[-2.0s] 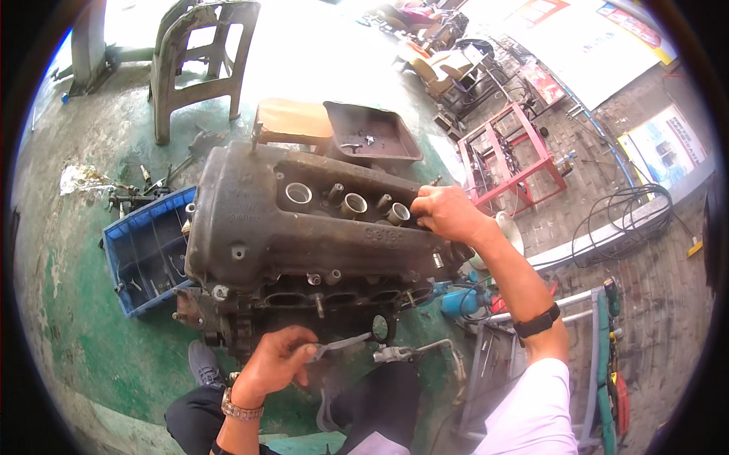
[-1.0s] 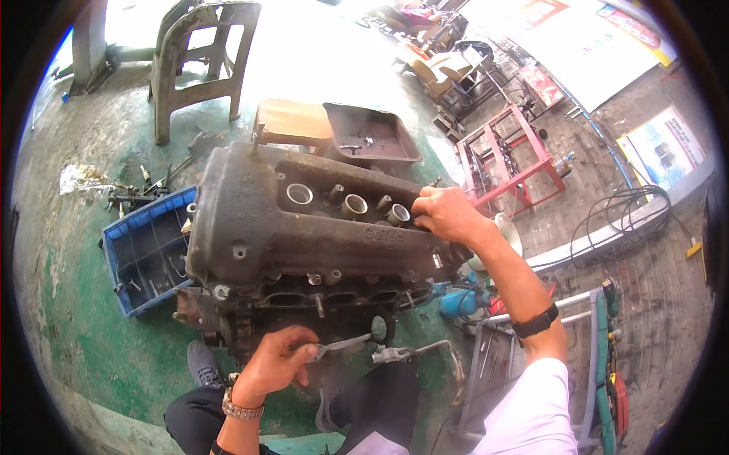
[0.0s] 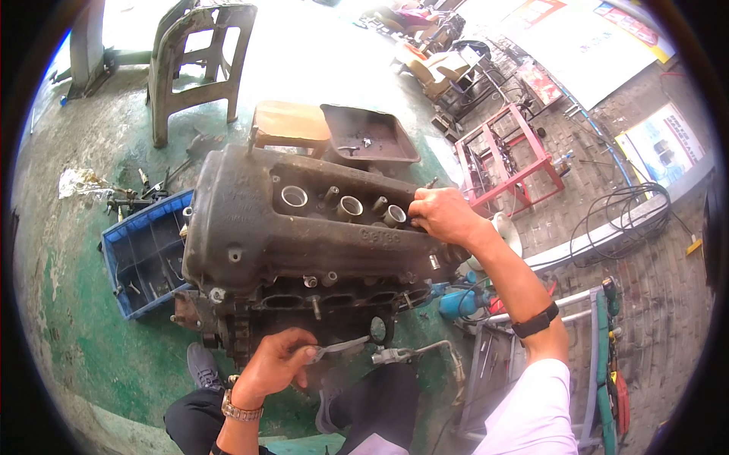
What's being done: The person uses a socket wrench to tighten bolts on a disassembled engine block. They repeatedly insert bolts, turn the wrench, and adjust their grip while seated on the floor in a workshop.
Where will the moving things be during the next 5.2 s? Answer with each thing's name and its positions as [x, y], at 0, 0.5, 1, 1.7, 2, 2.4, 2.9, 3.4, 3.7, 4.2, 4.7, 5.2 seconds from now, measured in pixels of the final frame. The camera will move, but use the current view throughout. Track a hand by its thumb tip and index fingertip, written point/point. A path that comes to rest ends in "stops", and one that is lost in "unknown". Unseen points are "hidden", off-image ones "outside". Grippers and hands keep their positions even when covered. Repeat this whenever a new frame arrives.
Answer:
right hand: [417, 221]/[414, 214] [417, 219]/[418, 217] [416, 219]/[419, 218] [417, 222]/[413, 215] [419, 219]/[418, 218] [419, 217]/[419, 218] [418, 216]/[421, 216] [417, 221]/[414, 216] [416, 215]/[418, 218] [415, 217]/[417, 212] [425, 237]/[431, 226] [321, 375]/[317, 345]

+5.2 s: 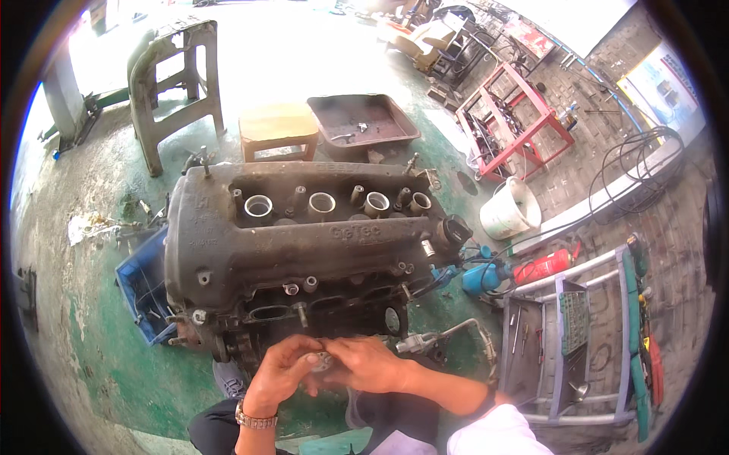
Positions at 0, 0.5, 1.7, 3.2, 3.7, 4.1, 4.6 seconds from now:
silver ratchet socket wrench: [335, 362] [332, 368] [323, 372] [333, 364] [341, 371] [327, 367] [329, 367]
left hand: [317, 356]/[320, 350] [320, 369]/[319, 360] [313, 364]/[312, 359] [328, 369]/[320, 358] [329, 375]/[320, 362] [316, 372]/[307, 360] [320, 369]/[309, 357]
right hand: [328, 378]/[322, 348] [322, 381]/[324, 366] [317, 379]/[320, 366] [327, 376]/[323, 352] [306, 203]/[305, 192] [309, 202]/[311, 194] [313, 200]/[313, 194]

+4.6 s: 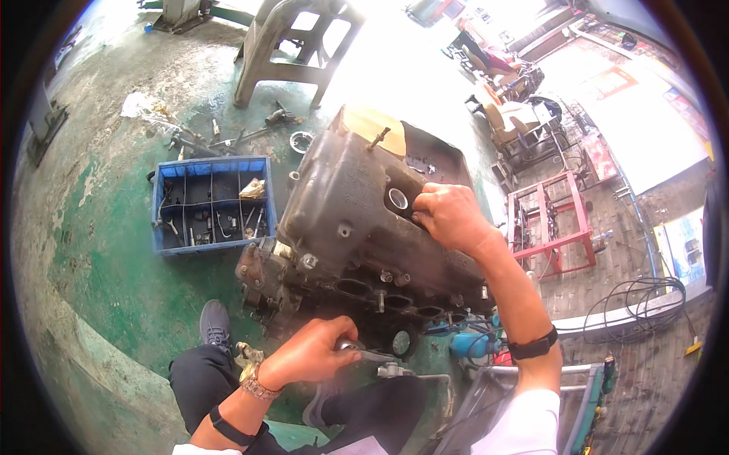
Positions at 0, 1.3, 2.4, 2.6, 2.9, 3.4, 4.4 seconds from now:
silver ratchet socket wrench: [368, 355] [388, 367] [362, 371] [375, 359] [387, 336] [390, 329] [367, 347]
left hand: [360, 353]/[352, 340] [352, 328]/[359, 324] [350, 335]/[342, 335] [370, 337]/[363, 331] [377, 324]/[373, 309] [372, 311]/[372, 302] [356, 330]/[348, 321]
right hand: [418, 215]/[420, 210] [395, 353]/[377, 349] [349, 372]/[355, 358] [369, 360]/[372, 347] [379, 339]/[383, 326] [378, 328]/[383, 315] [357, 351]/[361, 341]

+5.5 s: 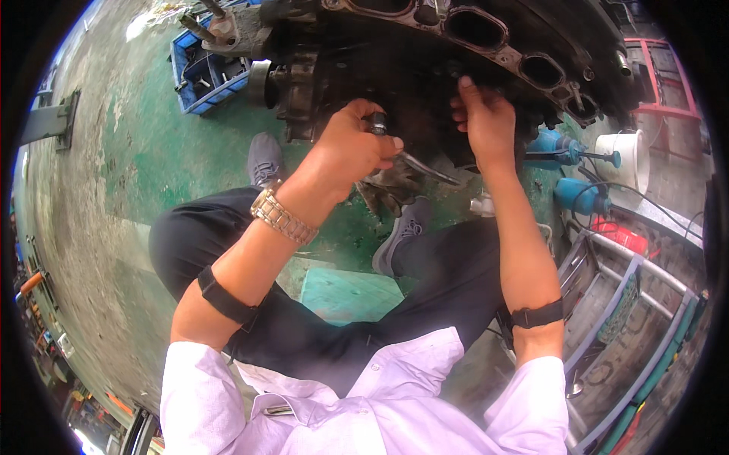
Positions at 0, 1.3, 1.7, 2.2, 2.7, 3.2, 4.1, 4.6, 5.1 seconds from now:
silver ratchet socket wrench: [410, 160] [390, 163] [388, 161] [379, 158] [380, 158] [382, 159] [408, 155] stops
left hand: [401, 142]/[383, 113] [370, 144]/[363, 115] [367, 142]/[360, 113] [359, 141]/[355, 112] unknown
right hand: [458, 77]/[454, 96] [449, 107]/[454, 110] [440, 108]/[442, 110] [435, 110]/[438, 110] [440, 112]/[441, 111] [445, 111]/[445, 112] [592, 97]/[594, 93] [574, 84]/[581, 90] [572, 82]/[579, 86]

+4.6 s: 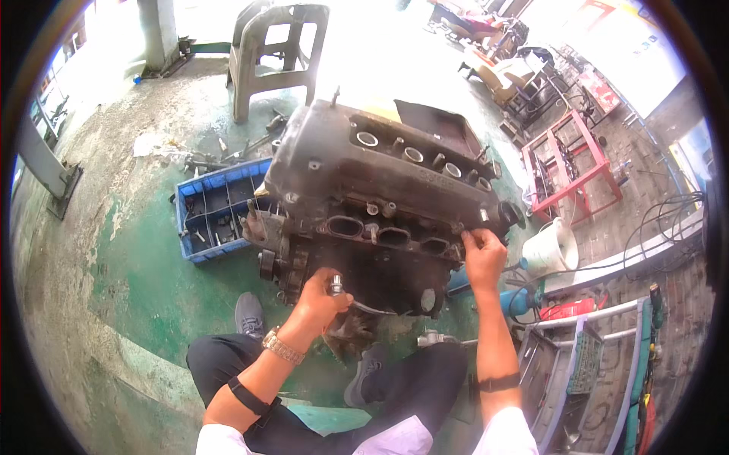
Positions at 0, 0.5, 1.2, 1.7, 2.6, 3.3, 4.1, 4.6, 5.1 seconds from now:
silver ratchet socket wrench: [363, 307] [362, 308] [360, 308] [363, 315] [383, 306] [396, 309] [397, 313] [403, 315] [408, 312]
left hand: [351, 295]/[340, 274] [350, 295]/[340, 274] [350, 298]/[341, 277] [353, 298]/[343, 283] [357, 291]/[362, 281] [373, 304]/[376, 296] [378, 311]/[381, 298] [383, 313]/[387, 305] [390, 315]/[393, 307]
right hand: [466, 234]/[472, 236] [464, 234]/[470, 233] [367, 327]/[376, 301] [359, 325]/[365, 312] [384, 303]/[387, 320] [398, 297]/[377, 311] [402, 298]/[378, 308] [409, 300]/[388, 313] [416, 305]/[398, 310]

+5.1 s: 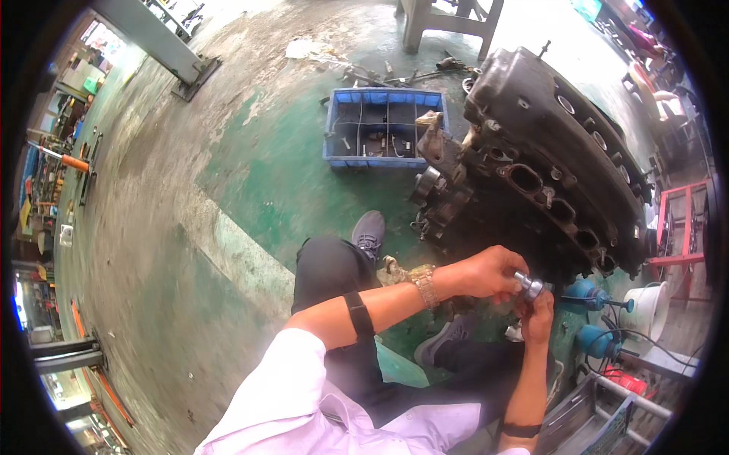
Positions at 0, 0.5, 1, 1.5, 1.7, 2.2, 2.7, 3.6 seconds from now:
silver ratchet socket wrench: [533, 293] [523, 288] [517, 284] hidden hidden hidden hidden [376, 163]
left hand: [520, 288]/[524, 282] [511, 290]/[513, 269] [509, 293]/[504, 278] [498, 305]/[505, 301] [496, 305]/[504, 298] [486, 271]/[492, 255] [469, 230]/[470, 220] [367, 151]/[354, 144]
right hand: [542, 291]/[522, 287] [531, 285]/[522, 276] [527, 282]/[509, 278] [536, 285]/[514, 284] [530, 284]/[512, 282] [508, 275]/[499, 271] [457, 295]/[460, 285] [397, 313]/[403, 309]

